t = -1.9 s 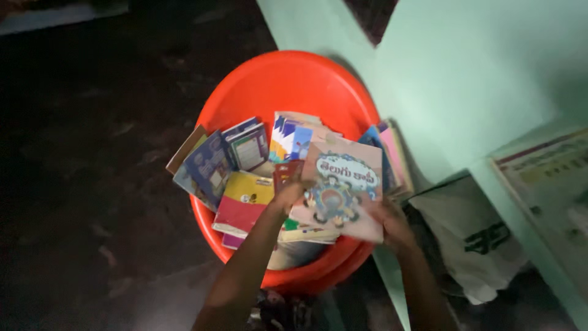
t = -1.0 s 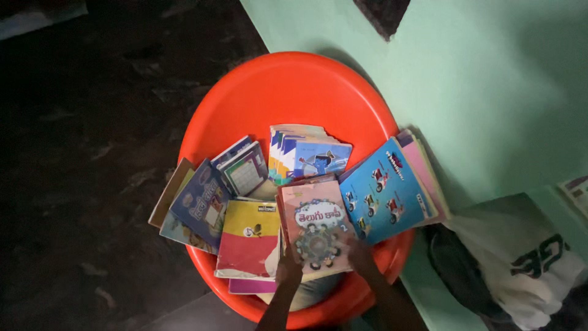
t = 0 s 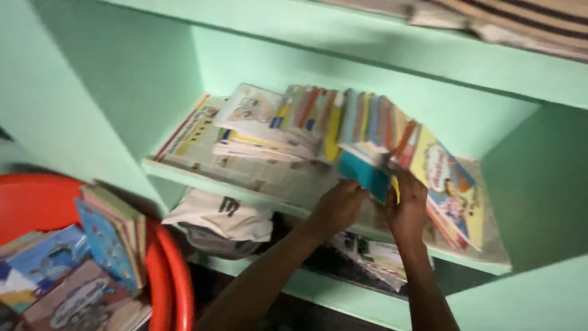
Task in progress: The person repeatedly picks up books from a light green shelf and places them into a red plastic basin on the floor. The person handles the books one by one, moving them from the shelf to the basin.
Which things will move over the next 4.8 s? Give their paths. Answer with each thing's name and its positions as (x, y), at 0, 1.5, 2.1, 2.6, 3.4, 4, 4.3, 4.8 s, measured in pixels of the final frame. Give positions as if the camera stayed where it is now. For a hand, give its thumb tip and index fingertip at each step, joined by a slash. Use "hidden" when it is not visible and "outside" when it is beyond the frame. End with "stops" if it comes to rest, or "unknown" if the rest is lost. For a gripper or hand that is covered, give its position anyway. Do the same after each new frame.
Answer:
yellow Telugu copybook: (447, 184) (379, 177) (244, 166) (112, 209) (71, 287) (79, 289) (43, 302) (61, 300)
left hand: (360, 203)/(368, 193) (325, 168)/(314, 130) (189, 174)/(172, 158) (107, 243)/(108, 240) (110, 316)/(102, 312) (117, 317)/(113, 321) outside outside/(102, 327)
right hand: (393, 188)/(396, 169) (374, 223)/(394, 197) (282, 184)/(286, 176) (162, 212)/(158, 194) (137, 268)/(138, 261) (152, 276)/(158, 268) (120, 290)/(122, 278) (147, 282)/(146, 278)

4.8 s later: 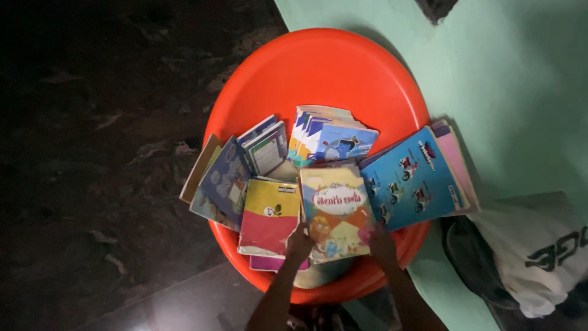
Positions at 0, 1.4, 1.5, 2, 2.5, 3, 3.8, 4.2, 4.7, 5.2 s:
yellow Telugu copybook: (338, 212) (394, 264) (394, 264) (394, 264) (394, 264) (394, 264) hidden hidden hidden hidden
pink Hindi copybook: outside outside outside outside outside outside (344, 195) (340, 199) (334, 206) (334, 206)
left hand: (313, 239)/(308, 224) outside outside outside outside (570, 288)/(547, 246) (317, 221)/(315, 209) (310, 225)/(305, 211) (428, 255)/(429, 247) outside
right hand: (365, 231)/(365, 225) outside outside outside outside outside (367, 223)/(371, 212) (365, 230)/(374, 210) (453, 253)/(458, 240) outside

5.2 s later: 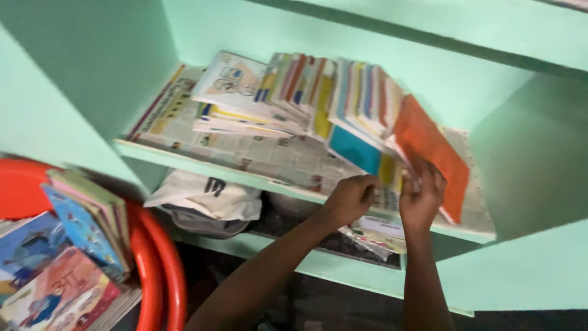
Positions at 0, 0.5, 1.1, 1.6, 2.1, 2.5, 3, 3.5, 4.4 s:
orange covered book: (432, 154) (434, 155) (376, 138) (147, 202) (77, 270) (99, 276) (101, 271) (69, 282) (69, 282)
left hand: (372, 193)/(377, 185) (399, 170)/(389, 161) (321, 139)/(328, 142) (126, 224)/(131, 213) (77, 317)/(70, 313) (123, 313)/(113, 310) (114, 316)/(104, 312) (229, 232)/(224, 220) (376, 138)/(361, 134)
right hand: (405, 172)/(417, 160) (422, 182)/(429, 165) (426, 143)/(429, 135) (198, 191)/(196, 175) (132, 251)/(129, 247) (145, 259)/(146, 248) (164, 266)/(157, 250) (238, 218)/(235, 207) (396, 154)/(395, 139)

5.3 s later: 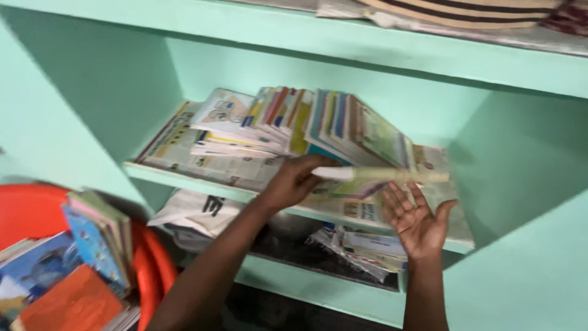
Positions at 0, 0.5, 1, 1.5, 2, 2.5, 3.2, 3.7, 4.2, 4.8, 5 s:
brown and yellow 318 textbook: (379, 178) (226, 209) (96, 281) (51, 281) (35, 277) outside outside outside outside outside outside
left hand: (324, 179)/(333, 164) (201, 297)/(221, 255) (77, 266)/(78, 252) (54, 295)/(44, 277) (17, 308)/(6, 307) outside outside outside outside (280, 220)/(286, 210) (344, 193)/(353, 172)
right hand: (450, 204)/(406, 188) (258, 186)/(256, 180) (126, 253)/(112, 243) (96, 268)/(88, 245) (107, 281)/(113, 278) outside outside/(111, 326) outside outside (307, 197)/(308, 191) (364, 171)/(365, 159)

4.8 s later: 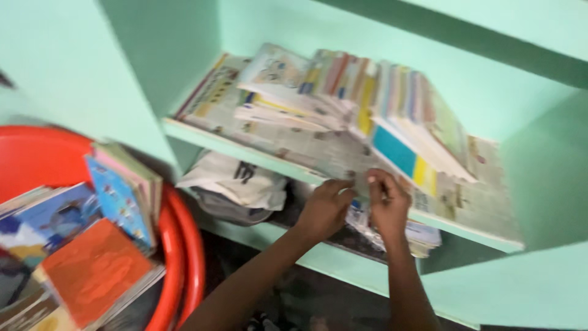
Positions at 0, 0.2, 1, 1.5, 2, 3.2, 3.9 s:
maroon and cream 305 textbook: (446, 129) (446, 129) (467, 156) (505, 185) (327, 177) (102, 247) (136, 256)
left hand: (344, 203)/(352, 194) (409, 181)/(423, 160) (427, 168)/(432, 161) (445, 181)/(459, 167) (270, 191)/(269, 182) (107, 274)/(110, 270) (157, 288)/(138, 282)
right hand: (372, 181)/(372, 174) (435, 160)/(439, 148) (440, 188)/(445, 172) (457, 208)/(446, 194) (384, 187)/(373, 173) (139, 254)/(135, 251) (190, 252)/(200, 241)

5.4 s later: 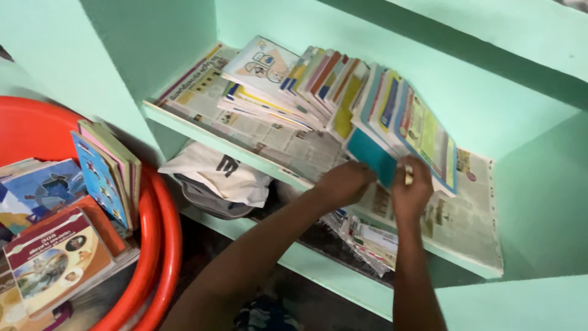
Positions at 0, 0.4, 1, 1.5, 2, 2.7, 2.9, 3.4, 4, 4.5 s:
blue 317 textbook: (427, 138) (447, 146) (455, 171) (338, 111) (79, 182) (93, 244) (89, 244) (58, 252) stops
left hand: (365, 186)/(373, 181) (391, 151)/(398, 136) (399, 187)/(425, 171) (275, 157)/(270, 128) (119, 220)/(112, 209) (125, 275)/(109, 282) (114, 275)/(95, 282) (184, 221)/(181, 214) (361, 171)/(365, 165) (369, 146)/(375, 133)
right hand: (402, 168)/(404, 160) (400, 165)/(414, 147) (435, 199)/(436, 179) (376, 126)/(383, 108) (166, 192)/(170, 175) (160, 240)/(165, 224) (164, 242)/(166, 225) (198, 213)/(202, 200) (387, 161)/(389, 146) (386, 156)/(390, 141)

